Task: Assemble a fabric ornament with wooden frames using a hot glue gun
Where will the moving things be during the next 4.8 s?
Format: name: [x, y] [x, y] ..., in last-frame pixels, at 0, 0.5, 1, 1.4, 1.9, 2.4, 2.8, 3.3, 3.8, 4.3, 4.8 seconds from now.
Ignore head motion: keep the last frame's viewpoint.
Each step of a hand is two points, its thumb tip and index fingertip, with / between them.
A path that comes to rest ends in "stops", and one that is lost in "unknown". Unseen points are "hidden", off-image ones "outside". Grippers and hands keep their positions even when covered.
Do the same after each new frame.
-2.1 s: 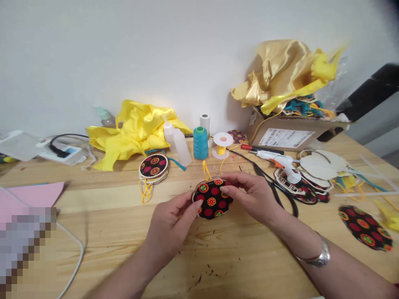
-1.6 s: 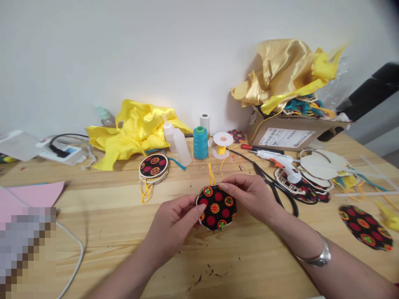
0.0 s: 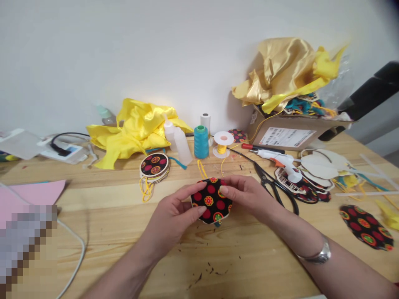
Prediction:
black patterned fabric ornament with yellow loop and teal cord: [211, 201] [201, 189] [208, 206] [207, 205] [206, 205] [206, 205] [206, 205] [207, 203] [208, 199] stops
left hand: [207, 207]/[207, 183] [199, 195]/[195, 175] [204, 210]/[213, 190] [201, 205]/[208, 190] [199, 200]/[200, 186] [202, 210]/[205, 205] [203, 209]/[206, 197] [202, 219]/[196, 176] [195, 197]/[200, 187] [194, 199]/[199, 200] [201, 207]/[205, 209]
right hand: [218, 189]/[211, 186] [231, 262]/[223, 267] [221, 195]/[220, 191] [216, 209]/[208, 197] [217, 205]/[209, 194] [217, 208]/[214, 209] [216, 209]/[210, 203] [222, 220]/[209, 185] [227, 193]/[218, 195] [228, 193]/[219, 202] [228, 204]/[220, 217]

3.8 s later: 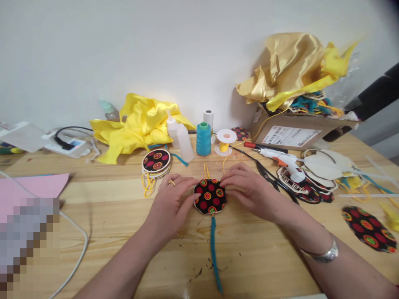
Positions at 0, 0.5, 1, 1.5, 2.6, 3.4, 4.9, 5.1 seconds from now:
left hand: [197, 194]/[202, 184] [195, 196]/[201, 197] [203, 203]/[207, 205] [205, 205]/[209, 206] [191, 186]/[185, 166] [188, 188]/[183, 168] [178, 174]/[180, 174] [170, 172]/[172, 171]
right hand: [229, 190]/[220, 192] [230, 190]/[220, 199] [230, 201]/[221, 214] [224, 208]/[210, 217] [258, 175]/[245, 167] [318, 182]/[313, 186] [227, 178]/[223, 174] [228, 178]/[222, 177]

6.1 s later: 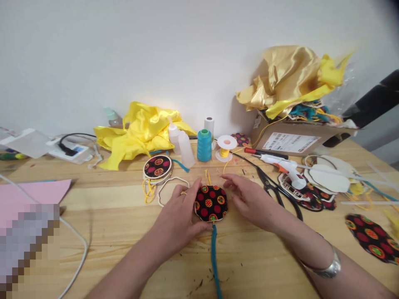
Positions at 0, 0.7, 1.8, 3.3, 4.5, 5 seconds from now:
wooden lattice frame: [294, 186] [294, 186] [294, 186] [294, 186] [300, 187] [349, 186]
left hand: [210, 222]/[201, 179] [210, 215]/[194, 170] [211, 216]/[195, 171] [211, 218]/[199, 176] [204, 204]/[199, 182] [197, 200]/[198, 183]
right hand: [234, 192]/[221, 176] [236, 185]/[226, 171] [244, 177]/[234, 166] unknown

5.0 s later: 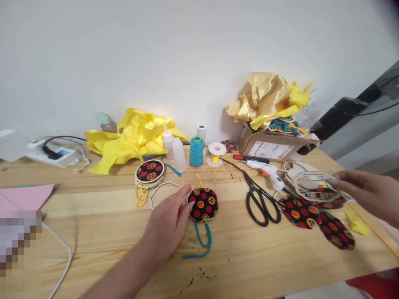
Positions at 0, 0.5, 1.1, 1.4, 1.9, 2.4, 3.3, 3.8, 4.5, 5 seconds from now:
wooden lattice frame: [315, 187] [240, 175] [201, 209] [208, 221] [206, 222] [202, 225] [189, 182] [210, 200] [202, 194] [177, 177]
short teal cord scrap with yellow thread: hidden hidden [202, 182] [206, 190] [212, 188] [228, 173] [225, 170] stops
left hand: [190, 202]/[190, 186] [182, 187]/[191, 188] [195, 199]/[195, 211] [202, 208]/[204, 220] [201, 207]/[207, 207] [197, 205]/[203, 202] [181, 189]/[182, 182] [188, 206]/[204, 200] [192, 196]/[193, 198] [172, 185]/[171, 187]
right hand: [328, 180]/[331, 186] [270, 193]/[254, 182] [226, 180]/[219, 171] [220, 195]/[204, 188] [220, 196]/[218, 200] [237, 179]/[233, 184] [236, 173]/[227, 169] [224, 188]/[217, 192] [224, 184]/[219, 186] [259, 200]/[259, 206]

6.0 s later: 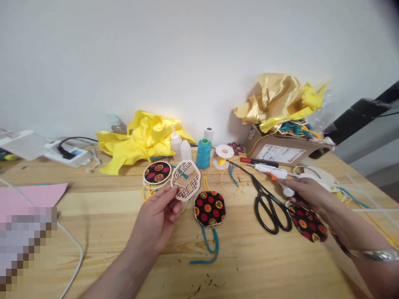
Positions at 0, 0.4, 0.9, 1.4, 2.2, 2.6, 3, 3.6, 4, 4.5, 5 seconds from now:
white hot glue gun: [276, 174] [295, 170] [292, 158] [239, 181] [233, 192] [232, 193] [232, 193] [233, 192] [235, 191] [242, 189] [242, 189]
right hand: [279, 176]/[285, 192] [292, 177]/[298, 196] [275, 185]/[271, 183] [236, 193]/[235, 193] [226, 201]/[240, 207] [226, 201]/[240, 208] [225, 202]/[240, 208] [227, 201]/[243, 206] [228, 201]/[243, 206] [236, 197]/[246, 203] [237, 199]/[247, 205]

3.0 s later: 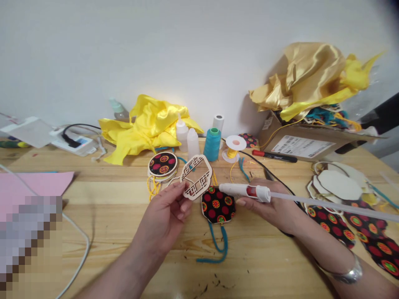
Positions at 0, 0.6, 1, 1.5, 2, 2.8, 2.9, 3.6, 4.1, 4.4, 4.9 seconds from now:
wooden lattice frame: [196, 177] [196, 177] [196, 177] [196, 176] [196, 176] [219, 258] [218, 254] stops
white hot glue gun: [247, 192] [249, 190] [250, 190] [259, 187] [259, 187] [258, 187] [258, 187] [259, 187] [261, 185] [257, 188] [276, 196]
left hand: [187, 184]/[187, 185] [187, 184]/[187, 185] [186, 184]/[186, 185] [186, 184]/[186, 185] [186, 183]/[187, 185] [217, 233]/[232, 228] [218, 233]/[230, 237] [220, 233]/[231, 217] [220, 232]/[230, 215] [220, 233]/[232, 216] [214, 240]/[233, 228]
right hand: [236, 199]/[254, 207] [239, 198]/[256, 204] [239, 198]/[256, 204] [249, 194]/[259, 201] [250, 196]/[261, 203] [249, 196]/[263, 204] [249, 196]/[265, 203] [250, 195]/[265, 203] [252, 194]/[268, 202] [248, 195]/[265, 203] [267, 207]/[290, 212]

